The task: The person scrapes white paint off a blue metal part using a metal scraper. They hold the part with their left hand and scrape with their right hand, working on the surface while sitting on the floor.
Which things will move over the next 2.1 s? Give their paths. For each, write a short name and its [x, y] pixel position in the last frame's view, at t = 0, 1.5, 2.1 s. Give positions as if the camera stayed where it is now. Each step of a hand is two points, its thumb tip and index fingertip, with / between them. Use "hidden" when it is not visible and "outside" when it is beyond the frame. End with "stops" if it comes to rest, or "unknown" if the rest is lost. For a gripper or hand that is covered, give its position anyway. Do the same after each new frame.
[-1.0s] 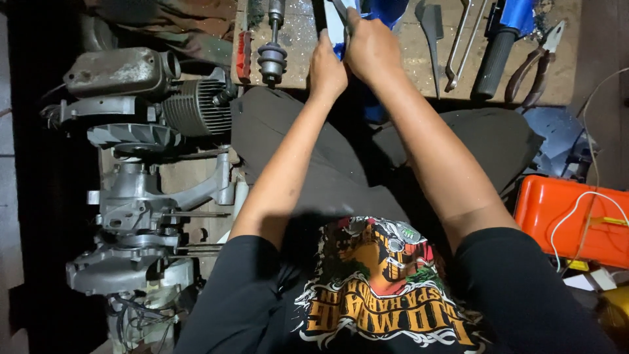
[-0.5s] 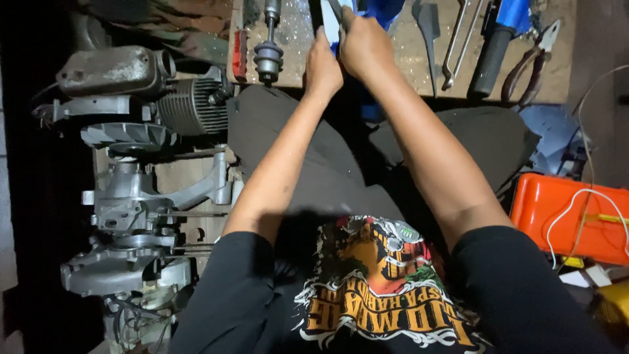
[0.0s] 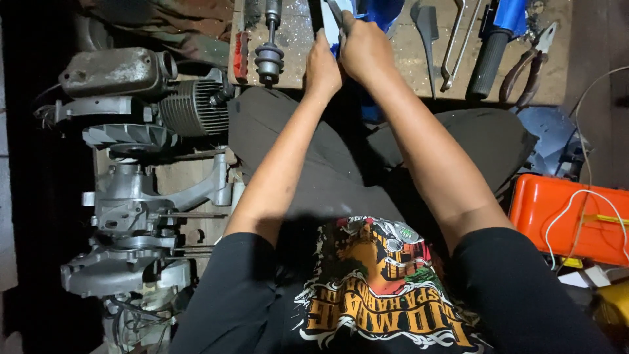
left hand: [341, 39]/[326, 32] [347, 57]/[324, 29] [351, 55]/[322, 28]

